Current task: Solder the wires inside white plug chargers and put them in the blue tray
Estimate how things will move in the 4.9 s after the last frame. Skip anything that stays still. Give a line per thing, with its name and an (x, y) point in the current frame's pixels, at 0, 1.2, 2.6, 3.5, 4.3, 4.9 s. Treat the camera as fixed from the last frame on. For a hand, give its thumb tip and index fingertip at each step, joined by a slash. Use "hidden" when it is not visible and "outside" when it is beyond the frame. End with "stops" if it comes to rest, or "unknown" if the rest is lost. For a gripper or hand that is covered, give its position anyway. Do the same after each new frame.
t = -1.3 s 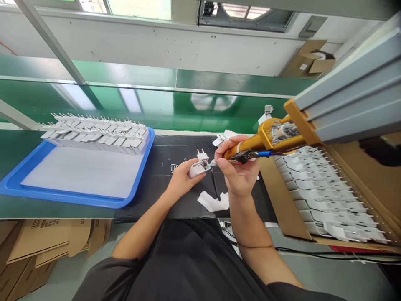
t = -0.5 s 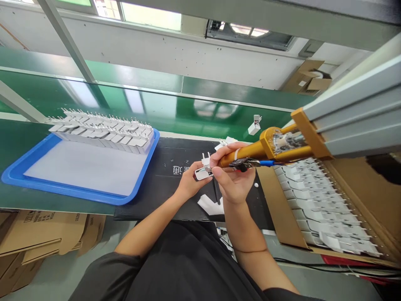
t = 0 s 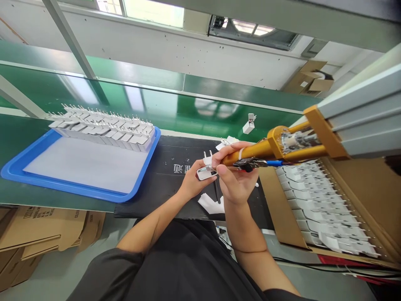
orange soldering tool: (257, 152) (281, 137) (273, 124) stops
left hand: (216, 177)/(209, 165) (209, 175)/(207, 165) (208, 186)/(206, 171) (210, 186)/(203, 174) (210, 187)/(203, 176) (200, 174)/(197, 166)
right hand: (217, 167)/(231, 149) (268, 147)/(282, 131) (217, 174)/(214, 169) (214, 177)/(213, 177) (219, 172)/(218, 171) (244, 175)/(245, 181)

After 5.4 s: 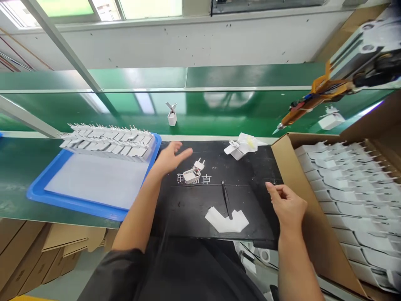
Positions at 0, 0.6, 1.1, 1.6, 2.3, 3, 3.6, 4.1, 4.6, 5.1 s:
white plug charger: (172, 117) (172, 115) (181, 208) (188, 206) stops
left hand: (189, 151)/(181, 144) (173, 119)/(165, 103) (177, 213)/(181, 191) (191, 185)/(188, 168) (195, 183)/(192, 171) (194, 183)/(193, 172) (194, 184)/(193, 172) (195, 185)/(192, 174) (192, 183)/(193, 175) (194, 183)/(195, 172)
right hand: (267, 184)/(268, 188) (266, 184)/(264, 182) (265, 182)/(261, 175) (195, 159)/(197, 160) (198, 172)/(194, 166) (197, 174)/(190, 170) (196, 174)/(189, 172) (198, 172)/(194, 169) (194, 182)/(195, 162) (192, 184)/(198, 161)

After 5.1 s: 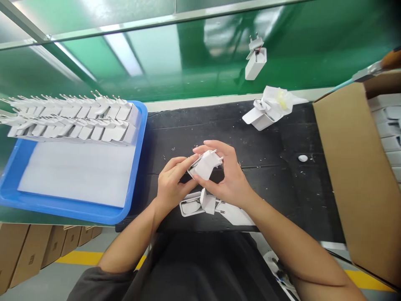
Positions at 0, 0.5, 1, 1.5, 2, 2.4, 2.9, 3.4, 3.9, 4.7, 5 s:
white plug charger: (205, 165) (206, 165) (207, 168) (204, 166) (206, 167) (207, 164) (193, 155) (193, 154) (187, 156) (192, 161) (192, 161)
white plug charger: (256, 62) (256, 62) (256, 62) (256, 62) (256, 62) (256, 62) (256, 62) (152, 67) (220, 138) (221, 134) (221, 134)
left hand: (199, 172)/(199, 157) (201, 173)/(200, 158) (204, 176)/(204, 161) (204, 174)/(201, 159) (204, 175)/(201, 161) (202, 172)/(200, 159) (200, 166)/(194, 146) (200, 164)/(196, 149) (187, 161)/(189, 149) (196, 166)/(191, 155) (196, 166)/(191, 156)
right hand: (197, 176)/(204, 144) (197, 178)/(202, 145) (197, 174)/(199, 147) (204, 169)/(196, 146) (197, 173)/(197, 140) (199, 171)/(201, 134) (187, 106)/(190, 84) (159, 83)/(165, 61) (218, 146)/(226, 115) (193, 156)/(192, 148) (195, 155)/(193, 148)

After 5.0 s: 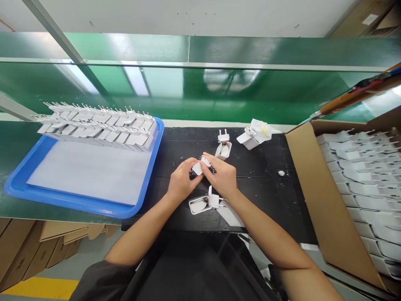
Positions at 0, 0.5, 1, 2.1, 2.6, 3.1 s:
white plug charger: (200, 166) (201, 166) (201, 165) (203, 165) (182, 156) (152, 166)
left hand: (202, 172)/(198, 163) (201, 172)/(199, 162) (201, 172)/(198, 162) (202, 173)/(203, 165) (172, 148)/(176, 151) (153, 170)/(144, 162)
right hand: (202, 163)/(201, 158) (201, 163)/(205, 161) (201, 162)/(205, 164) (201, 161)/(203, 157) (213, 159)/(205, 153) (212, 158)/(206, 158)

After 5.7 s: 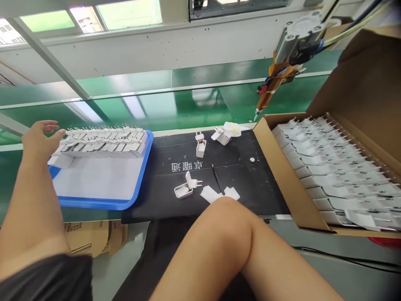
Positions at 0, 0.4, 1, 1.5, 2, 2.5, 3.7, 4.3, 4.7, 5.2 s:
white plug charger: (185, 189) (185, 189) (184, 188) (187, 190) (187, 189) (187, 190) (180, 184) (178, 180) (180, 184) (190, 189)
left hand: (70, 131)/(62, 130) (147, 175)/(147, 164) (190, 198)/(180, 174) (192, 196)/(188, 183) (191, 194)/(190, 180) (190, 194)/(188, 179) (184, 187)/(180, 177) (184, 186)/(179, 174) (187, 190)/(181, 174) (195, 197)/(194, 181)

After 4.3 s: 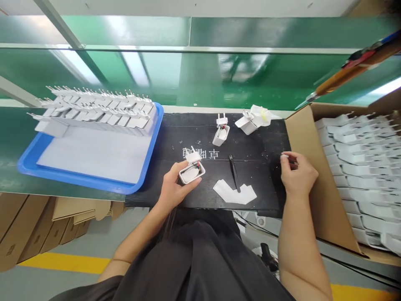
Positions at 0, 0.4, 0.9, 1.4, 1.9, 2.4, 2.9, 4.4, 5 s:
orange soldering tool: (340, 79) (340, 79) (340, 79) (340, 79) (340, 79) (340, 79) (330, 96) hidden hidden
white plug charger: (192, 171) (196, 177) (210, 188) (205, 189) (197, 187) (197, 188) (198, 175) (207, 166) (218, 169)
left hand: (198, 179)/(193, 164) (203, 185)/(198, 166) (212, 195)/(215, 177) (211, 197)/(210, 179) (205, 193)/(201, 176) (204, 191)/(200, 178) (204, 187)/(200, 168) (217, 177)/(210, 158) (230, 180)/(220, 160)
right hand: (283, 156)/(283, 155) (275, 158)/(277, 154) (202, 200)/(215, 155) (208, 196)/(209, 159) (245, 164)/(246, 162) (309, 110)/(365, 77) (314, 91)/(344, 71) unknown

